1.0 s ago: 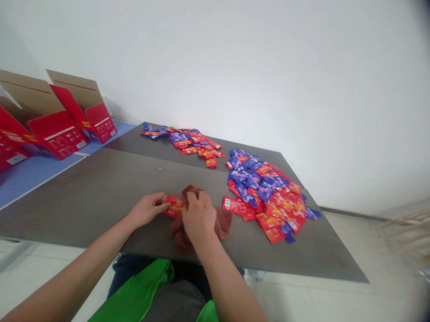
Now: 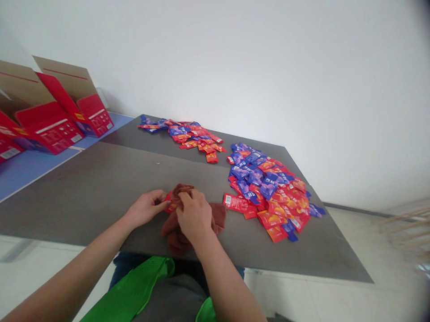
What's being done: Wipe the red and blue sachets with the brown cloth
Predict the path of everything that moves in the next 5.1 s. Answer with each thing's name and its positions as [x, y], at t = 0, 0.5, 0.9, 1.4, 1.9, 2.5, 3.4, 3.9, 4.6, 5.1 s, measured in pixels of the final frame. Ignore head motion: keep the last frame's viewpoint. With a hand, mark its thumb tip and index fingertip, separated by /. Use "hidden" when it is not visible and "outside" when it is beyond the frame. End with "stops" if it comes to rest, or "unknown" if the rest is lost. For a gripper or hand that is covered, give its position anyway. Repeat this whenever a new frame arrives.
brown cloth: [188, 221] [187, 220] [209, 234] [209, 234] [207, 231] [188, 221] [219, 250] stops
red sachet: [171, 201] [170, 202] [180, 207] [181, 207] [181, 207] [182, 208] [184, 208] [183, 210] [185, 210] [188, 191]
right hand: [183, 207]/[183, 203] [181, 205]/[182, 203] [197, 210]/[197, 210] [197, 211]/[197, 211] [195, 210]/[195, 209] [180, 207]/[180, 205] [212, 228]/[210, 225] stops

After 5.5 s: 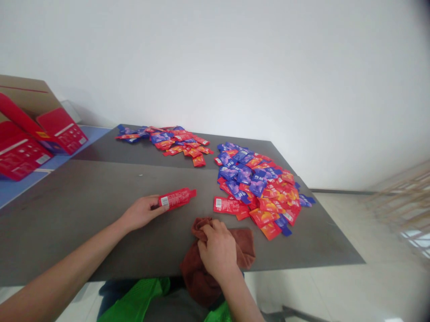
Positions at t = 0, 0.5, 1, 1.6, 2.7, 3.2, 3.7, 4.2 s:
brown cloth: [214, 259] [202, 232] [182, 227] [198, 220] [186, 220] [186, 220] [179, 222] [180, 224]
red sachet: [176, 199] [176, 196] [163, 207] [173, 206] [167, 209] [165, 208] [163, 206] [161, 204]
left hand: [169, 207]/[171, 207] [170, 200]/[169, 203] [165, 208]/[163, 216] [167, 208]/[163, 219] [166, 209]/[162, 219] stops
right hand: [206, 238]/[203, 236] [194, 215]/[192, 211] [177, 205]/[177, 205] [191, 199]/[190, 201] [177, 202]/[178, 201] [177, 203]/[178, 202] [172, 206]/[173, 206] [175, 207]/[176, 206]

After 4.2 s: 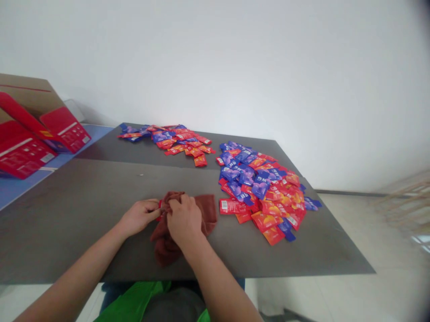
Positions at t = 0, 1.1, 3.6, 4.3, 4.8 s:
brown cloth: [179, 226] [189, 229] hidden hidden [206, 257]
red sachet: [161, 205] [170, 211] [246, 224] stops
red sachet: hidden hidden hidden [193, 144] [173, 180]
left hand: [166, 211]/[159, 222] [166, 211]/[157, 222] [196, 151]/[191, 146] [188, 146]/[186, 144] [167, 188]/[166, 189]
right hand: [175, 209]/[176, 207] [185, 206]/[184, 206] unknown

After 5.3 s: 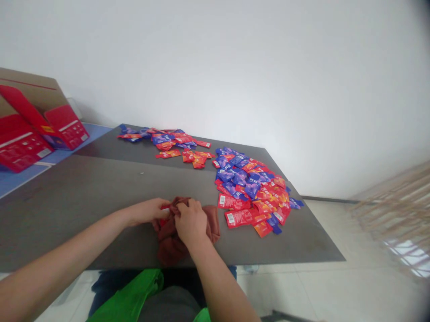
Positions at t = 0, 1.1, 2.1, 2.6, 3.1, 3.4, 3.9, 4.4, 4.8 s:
brown cloth: [184, 231] [199, 221] [200, 222] [199, 223] [200, 224] [188, 230] [194, 230] [196, 229] [205, 264]
red sachet: [166, 209] [176, 211] [177, 213] [176, 214] [177, 217] [170, 215] [174, 217] [176, 218] [178, 219]
right hand: [178, 210]/[180, 209] [194, 201]/[194, 203] [197, 202]/[196, 203] [196, 204]/[195, 206] [196, 204]/[195, 204] [185, 212]/[184, 211] [189, 210]/[189, 210] [191, 211]/[190, 211] [195, 244]/[194, 243]

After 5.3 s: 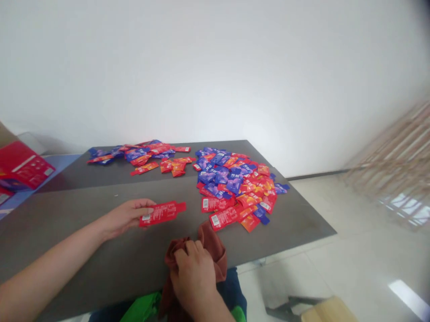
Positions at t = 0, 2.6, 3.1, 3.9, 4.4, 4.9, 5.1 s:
brown cloth: [193, 268] hidden hidden [188, 270] [185, 250] [177, 249] [190, 246]
red sachet: [161, 214] [226, 185] stops
red sachet: [145, 168] [153, 164] [152, 163] [151, 206] [158, 231] [155, 229] [167, 230]
left hand: [158, 210]/[160, 210] [151, 173]/[143, 173] [151, 170]/[147, 170] [151, 209]/[154, 212] [161, 235]/[164, 233] stops

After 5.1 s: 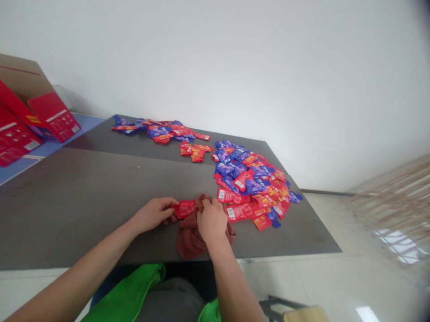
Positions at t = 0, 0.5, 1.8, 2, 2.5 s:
brown cloth: [203, 229] [197, 232] [197, 232] [213, 240] [210, 239]
red sachet: [185, 209] [178, 215] [182, 210] [192, 212] [190, 213]
right hand: [204, 209]/[205, 205] [188, 215]/[188, 207] [191, 215]/[193, 209] [212, 214]/[211, 210] [209, 217]/[210, 213]

